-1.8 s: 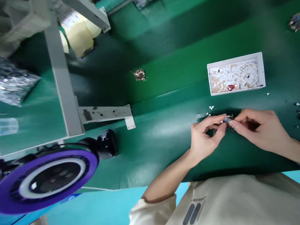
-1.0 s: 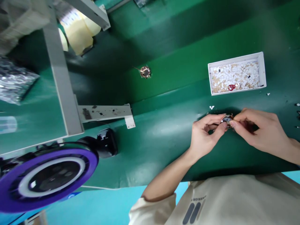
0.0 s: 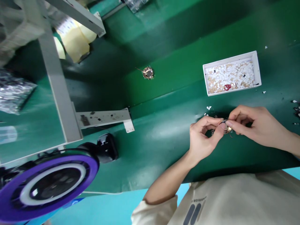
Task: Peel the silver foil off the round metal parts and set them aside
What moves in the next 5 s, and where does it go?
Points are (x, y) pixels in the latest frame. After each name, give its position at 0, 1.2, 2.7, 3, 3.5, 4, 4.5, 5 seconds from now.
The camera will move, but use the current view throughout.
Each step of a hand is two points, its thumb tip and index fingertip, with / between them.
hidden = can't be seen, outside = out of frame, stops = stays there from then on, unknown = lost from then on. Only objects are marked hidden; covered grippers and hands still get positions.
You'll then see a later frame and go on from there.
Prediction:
round metal part with copper trim: (225, 127) (229, 49) stops
round metal part with copper trim: (148, 73) (157, 69) (190, 120) (189, 121) (193, 126) (202, 133) (200, 144) (201, 141)
left hand: (226, 126)/(224, 123) (157, 68)/(146, 65) (196, 113)/(200, 106) (198, 114)/(202, 107) (203, 118)/(205, 108) (213, 125)/(212, 115) (218, 133)/(219, 117) (218, 130)/(217, 123)
right hand: (226, 124)/(230, 124) (229, 114)/(220, 111) (217, 110)/(213, 110) (214, 111)/(213, 110) (221, 107)/(215, 108) (218, 110)/(217, 111) (217, 114)/(215, 116) (218, 123)/(213, 125)

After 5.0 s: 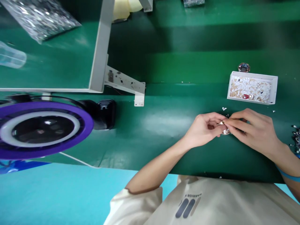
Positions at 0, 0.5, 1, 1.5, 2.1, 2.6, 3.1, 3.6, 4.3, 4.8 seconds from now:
round metal part with copper trim: (225, 128) (224, 126) (226, 127) (224, 132) (225, 128) (223, 136) (223, 132) (227, 112) (235, 118) (236, 121)
small dark foil-backed piece: hidden hidden hidden hidden (288, 126) (239, 132) (238, 131) (245, 125) (237, 118) (237, 120)
left hand: (229, 129)/(228, 124) (227, 127)/(229, 121) (229, 132)/(232, 123) (225, 129)/(229, 127) (233, 133)/(237, 128) (237, 135)/(239, 134) (239, 135)/(237, 134) (242, 113)/(235, 117) (237, 121)/(237, 118) (237, 124)/(246, 118)
right hand: (230, 124)/(224, 124) (231, 124)/(226, 126) (226, 124)/(230, 121) outside (293, 126)/(291, 129) (243, 133)/(239, 135) (240, 131)/(240, 133) (246, 125)/(246, 126) (241, 121)/(243, 123) (241, 122)/(243, 125)

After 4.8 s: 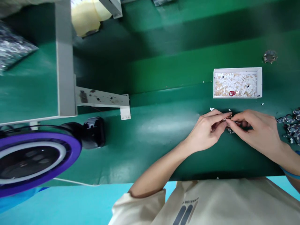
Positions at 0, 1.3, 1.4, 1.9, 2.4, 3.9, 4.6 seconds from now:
small dark foil-backed piece: (227, 119) (229, 110) (229, 111) (230, 110) (230, 113) (228, 120) (228, 116)
left hand: (227, 123)/(236, 116) (234, 124)/(231, 115) (234, 124)/(231, 115) (234, 122)/(232, 115) (236, 123)/(231, 118) (224, 120)/(226, 120) (228, 120)/(228, 115)
right hand: (231, 121)/(233, 123) (231, 119)/(230, 119) (231, 118)/(231, 117) (232, 118)/(232, 116) (232, 123)/(231, 124) (231, 123)/(233, 126) (231, 120)/(233, 122)

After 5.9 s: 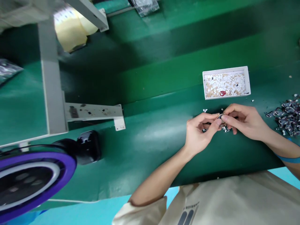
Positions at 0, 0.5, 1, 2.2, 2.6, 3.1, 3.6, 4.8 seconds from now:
round metal part with copper trim: (221, 119) (219, 119) (205, 116) (190, 71) stops
left hand: (223, 122)/(221, 118) (218, 119)/(215, 119) (206, 112)/(203, 113) (198, 102)/(217, 118) (202, 105)/(213, 119) (209, 115)/(218, 108) (235, 159)/(234, 112) (231, 129)/(234, 125)
right hand: (221, 118)/(223, 120) (221, 115)/(218, 121) (217, 119)/(216, 119) (258, 92)/(244, 102) (238, 103)/(228, 112) (232, 112)/(228, 117) (240, 148)/(232, 101) (237, 113)/(243, 124)

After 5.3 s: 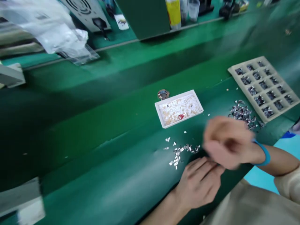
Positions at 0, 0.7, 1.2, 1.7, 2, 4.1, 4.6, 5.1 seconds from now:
left hand: (216, 171)/(226, 168) (208, 165)/(218, 165) (208, 163)/(214, 158) (207, 162)/(208, 161) (207, 159)/(212, 161) unknown
right hand: (203, 139)/(215, 151) (177, 152)/(185, 153) (191, 157)/(199, 156) (178, 157)/(189, 156) (179, 143)/(186, 143) (185, 145)/(179, 145) (181, 142)/(182, 140) (183, 148)/(176, 146)

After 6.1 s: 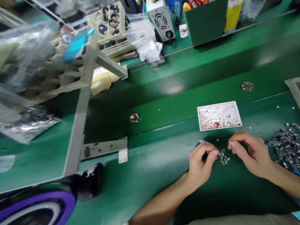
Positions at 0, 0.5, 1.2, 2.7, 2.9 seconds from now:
left hand: (215, 151)/(216, 157) (217, 150)/(219, 150) (223, 159)/(223, 161) (217, 149)/(216, 148) (214, 147)/(214, 146)
right hand: (229, 145)/(229, 147) (220, 153)/(222, 155) (219, 159)/(225, 162) (224, 147)/(223, 147) (225, 145)/(222, 146)

